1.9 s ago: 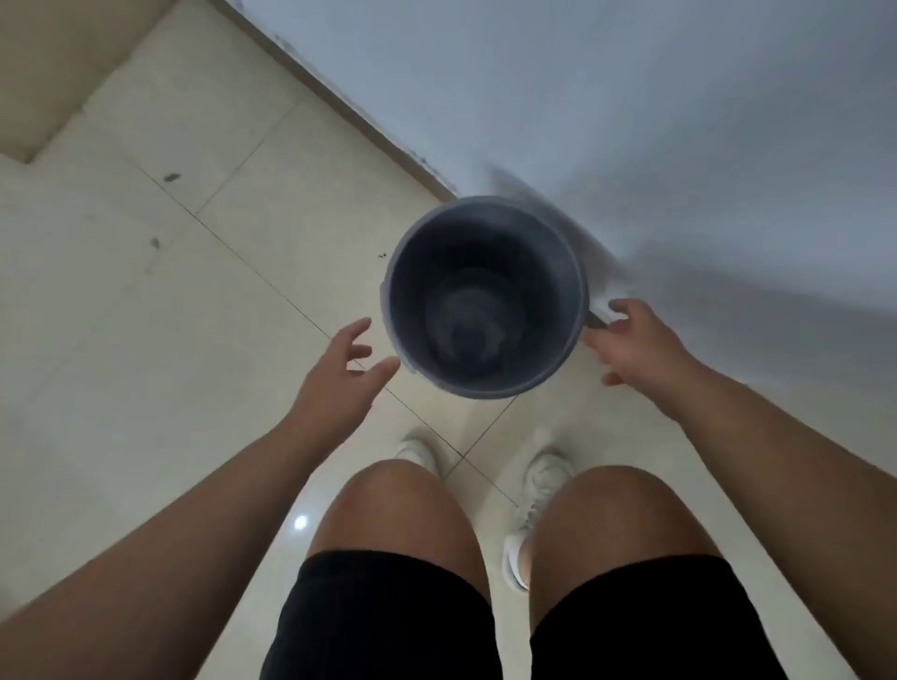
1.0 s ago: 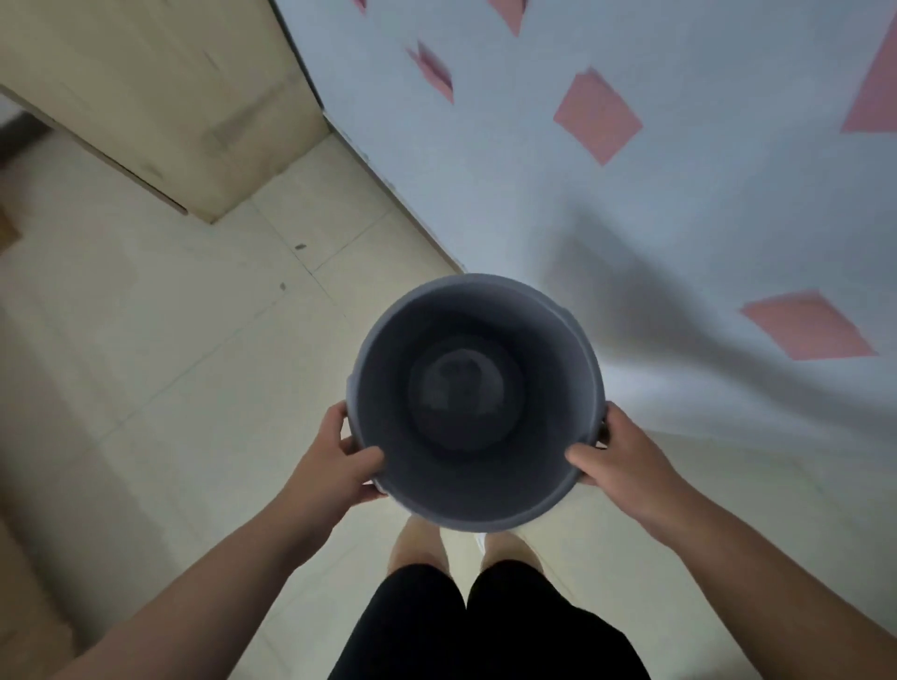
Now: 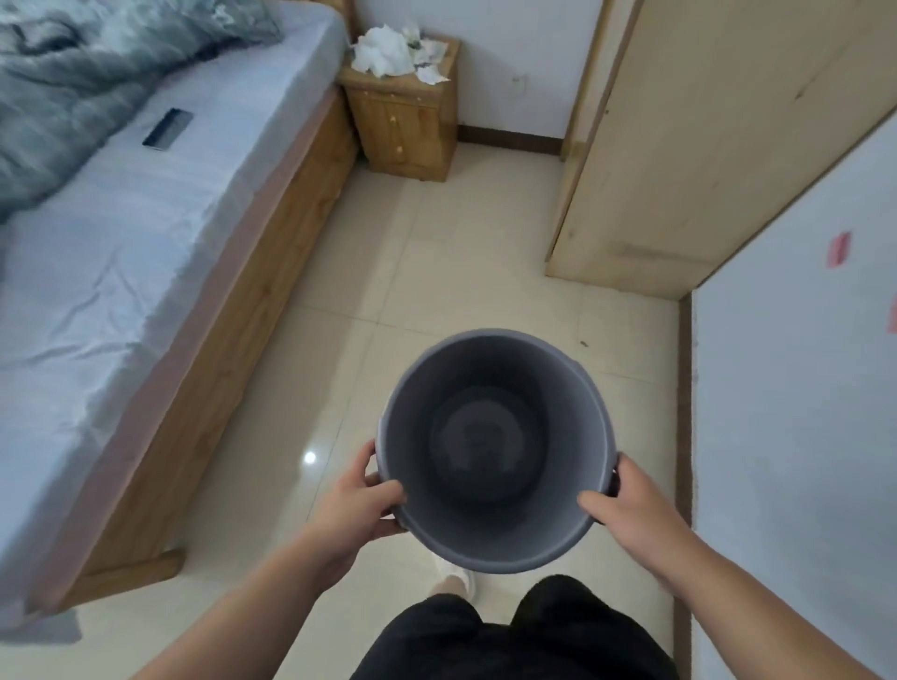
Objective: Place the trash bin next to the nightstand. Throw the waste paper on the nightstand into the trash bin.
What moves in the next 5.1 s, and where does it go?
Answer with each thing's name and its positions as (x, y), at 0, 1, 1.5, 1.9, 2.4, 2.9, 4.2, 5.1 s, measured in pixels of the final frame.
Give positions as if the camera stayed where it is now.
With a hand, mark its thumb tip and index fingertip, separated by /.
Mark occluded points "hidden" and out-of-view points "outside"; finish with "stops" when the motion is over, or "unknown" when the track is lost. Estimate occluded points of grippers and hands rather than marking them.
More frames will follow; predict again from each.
gray plastic trash bin: (496, 450) (418, 139) (410, 60) (398, 17) (382, 77) (385, 158) (378, 131) (378, 131)
left hand: (409, 500)/(407, 448) (362, 178)/(359, 159) (359, 86)/(358, 69) (357, 45)/(356, 30) (353, 96)/(348, 88) (366, 181)/(360, 174) (377, 39)/(381, 37) (383, 57)/(381, 57)
right hand: (578, 501)/(579, 482) (482, 152)/(480, 149) (462, 80)/(461, 76) (447, 22)/(449, 29) (420, 86)/(423, 84) (413, 158)/(414, 156) (425, 10)/(432, 7) (390, 31)/(388, 35)

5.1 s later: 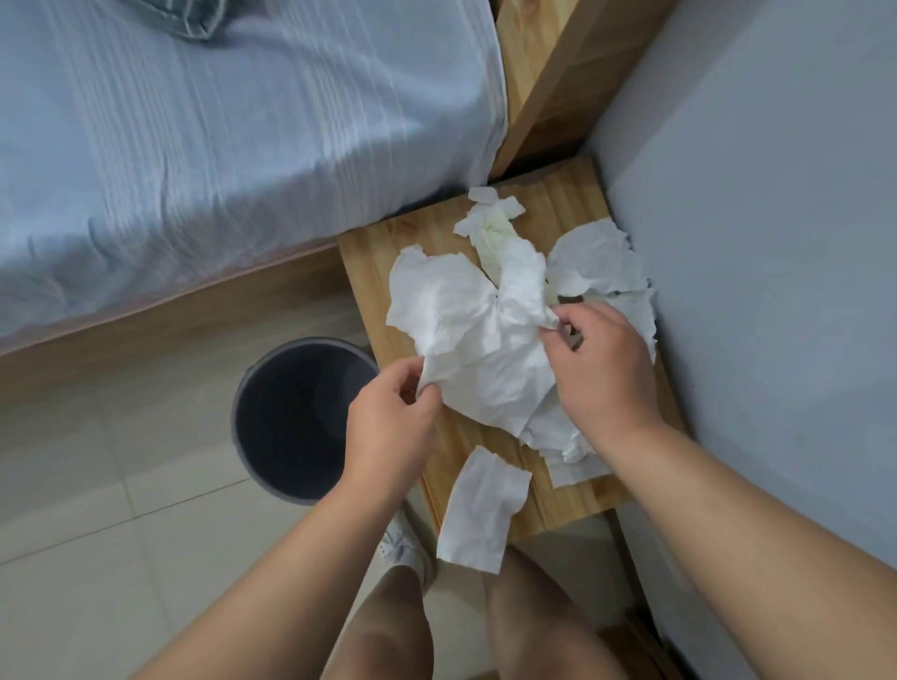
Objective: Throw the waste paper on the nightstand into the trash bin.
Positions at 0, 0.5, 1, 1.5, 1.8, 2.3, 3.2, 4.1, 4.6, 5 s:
large white tissue sheet: (451, 329) (516, 371) (481, 346) (419, 411) (185, 493) (232, 438) (296, 434) hidden hidden hidden
large crumpled white tissue: (521, 292) (600, 274) (745, 309) (589, 342) (295, 382) (262, 412) (319, 424) hidden hidden hidden
wrinkled white tissue piece: hidden hidden hidden (413, 330) (413, 330) (413, 330) (413, 330) (433, 387) (226, 490) (242, 485)
small rectangular white tissue: (482, 509) (482, 509) (482, 509) (482, 509) (482, 509) (482, 509) (482, 509) (482, 488) (331, 469) (320, 441)
left hand: (430, 379)/(440, 360) (454, 391)/(495, 397) (463, 426)/(484, 403) (356, 464)/(390, 433) (100, 519)/(106, 491) (205, 474)/(214, 445) (286, 457)/(285, 437) (423, 385)/(439, 382) (214, 491)/(234, 474) (227, 486)/(245, 469)
right hand: (549, 325)/(547, 314) (656, 321)/(644, 306) (861, 344)/(826, 342) (674, 375)/(645, 375) (344, 410)/(334, 410) (290, 415)/(279, 430) (359, 467)/(348, 452) (494, 481)/(482, 459) (348, 446)/(327, 447) (332, 428)/(315, 422)

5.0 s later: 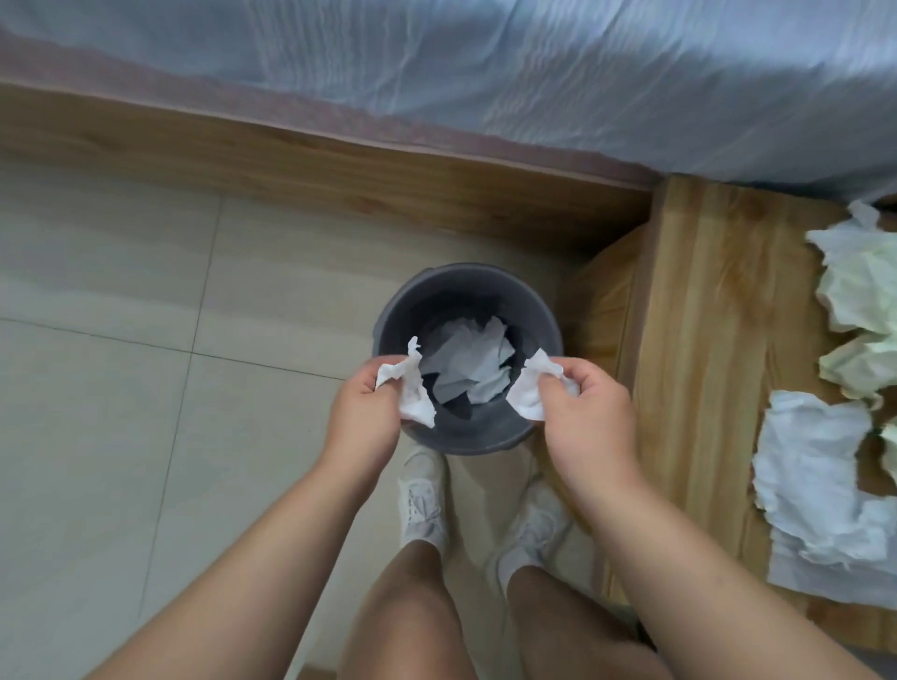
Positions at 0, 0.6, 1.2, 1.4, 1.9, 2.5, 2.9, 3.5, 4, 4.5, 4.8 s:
wrinkled white tissue piece: (409, 386) (453, 361) hidden hidden hidden hidden hidden hidden hidden hidden hidden
small rectangular white tissue: (537, 386) (498, 366) hidden hidden hidden hidden hidden hidden hidden hidden hidden
creased white tissue: (809, 460) (809, 460) (809, 460) (809, 460) (790, 470) outside (550, 361) (422, 338) (484, 356) hidden hidden
thin white tissue: outside outside outside outside outside outside outside (498, 349) (515, 354) hidden hidden
left hand: (396, 377)/(419, 370) (426, 379)/(428, 354) (863, 469)/(858, 425) (890, 521)/outside (761, 467)/(770, 454) (884, 416)/outside (521, 375)/(551, 387) (414, 354)/(425, 348) (448, 367)/(453, 356) (855, 392)/(865, 370) outside
right hand: (549, 378)/(533, 362) (517, 394)/(529, 366) outside outside outside outside outside (493, 383)/(502, 350) (527, 407)/(541, 367) outside outside

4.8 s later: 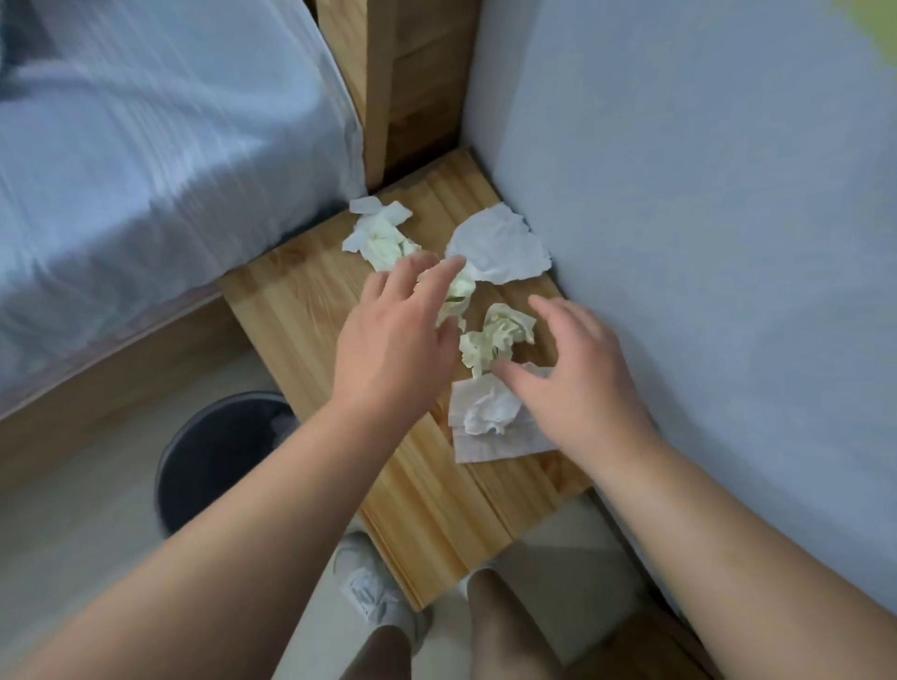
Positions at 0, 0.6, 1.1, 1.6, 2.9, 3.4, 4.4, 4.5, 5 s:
pale green crumpled paper ball: (457, 297) (451, 304) (380, 366) (206, 534) (210, 514) hidden hidden hidden hidden
pale green crumpled paper ball: (496, 338) (504, 331) (536, 312) (460, 318) (253, 484) hidden hidden hidden hidden
flat square white tissue: (498, 435) (498, 435) (492, 356) (423, 358) (252, 464) hidden hidden hidden hidden
crumpled green and white paper: (381, 236) (381, 236) (381, 236) (381, 236) (381, 236) (381, 236) (382, 237) (384, 248) (326, 327)
small twisted white tissue: (491, 409) (491, 409) (491, 409) (491, 409) (491, 409) (491, 409) (503, 397) (498, 395) (439, 301)
rounded white tissue piece: (498, 245) (498, 245) (498, 245) (498, 245) (498, 245) (498, 245) (498, 245) (498, 245) (472, 251)
left hand: (448, 317)/(450, 252) (451, 317)/(438, 235) (381, 381)/(348, 310) (207, 555)/(159, 503) (196, 547)/(175, 538) (199, 480)/(214, 458) (406, 274)/(394, 243) (397, 282)/(388, 265) (346, 338)/(322, 290)
right hand: (494, 360)/(533, 296) (492, 342)/(496, 297) (501, 325)/(520, 275) (421, 310)/(466, 268) (253, 469)/(290, 439) (290, 459)/(283, 434) (513, 419)/(510, 385) (510, 410)/(509, 396) (448, 314)/(446, 269)

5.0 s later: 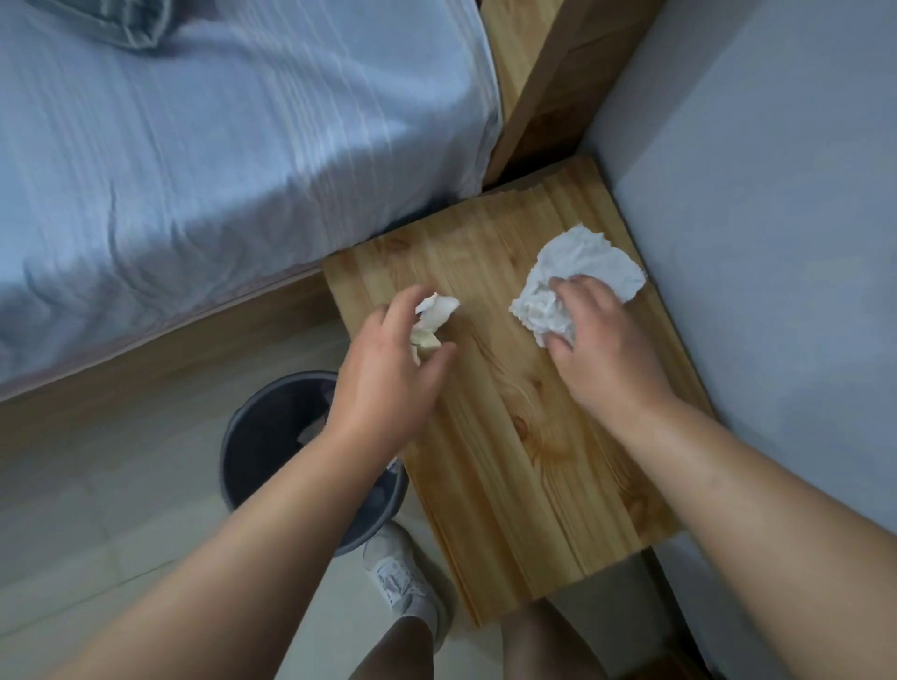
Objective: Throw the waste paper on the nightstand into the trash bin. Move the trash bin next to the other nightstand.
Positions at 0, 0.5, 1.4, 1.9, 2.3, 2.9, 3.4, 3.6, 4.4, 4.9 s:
gray plastic trash bin: (301, 456) (301, 456) (301, 456) (301, 456) (310, 462) outside hidden hidden hidden hidden
crumpled green and white paper: (430, 325) (238, 497) (280, 496) (283, 500) hidden hidden hidden hidden hidden hidden
small twisted white tissue: (544, 314) (357, 423) (331, 456) (330, 459) hidden hidden hidden hidden hidden hidden
rounded white tissue piece: (589, 266) (367, 397) (338, 454) (332, 454) hidden hidden hidden hidden hidden hidden
left hand: (450, 341)/(432, 287) (253, 491)/(246, 478) (286, 485)/(274, 475) (216, 499)/(194, 488) (252, 523)/(247, 496) outside unknown
right hand: (550, 329)/(554, 281) (377, 444)/(359, 419) (321, 474)/(344, 432) (375, 458)/(408, 416) (391, 456)/(383, 428) unknown

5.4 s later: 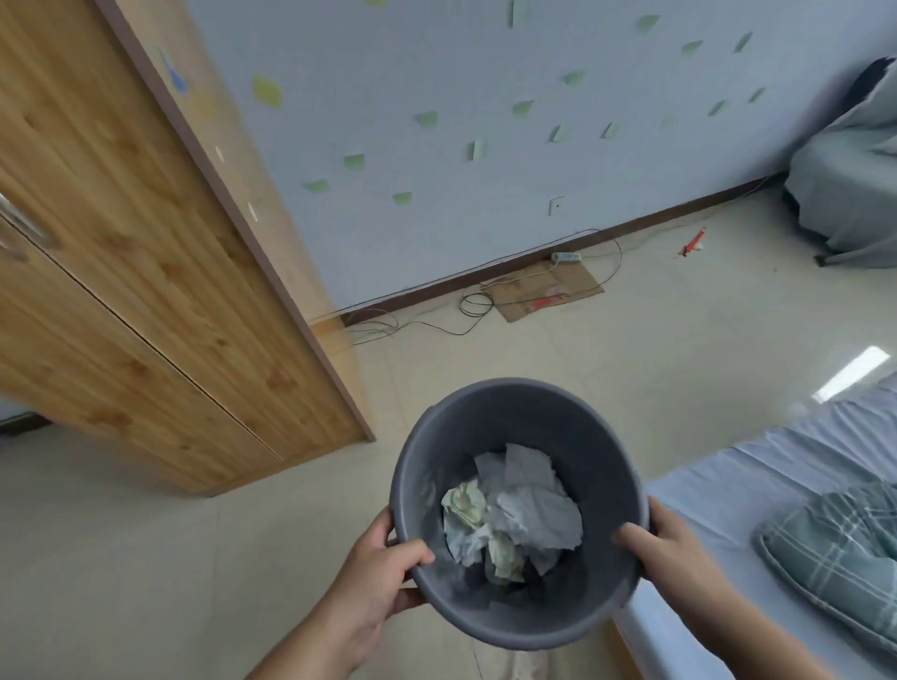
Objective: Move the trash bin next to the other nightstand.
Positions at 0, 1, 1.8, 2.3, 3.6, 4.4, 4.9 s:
gray plastic trash bin: (519, 513) (654, 221) (826, 150) outside outside outside outside
left hand: (429, 564)/(435, 515) (596, 210)/(613, 197) (773, 145)/(786, 142) outside outside outside outside
right hand: (622, 541)/(600, 517) (688, 257)/(693, 250) (862, 161)/(867, 159) outside outside outside outside

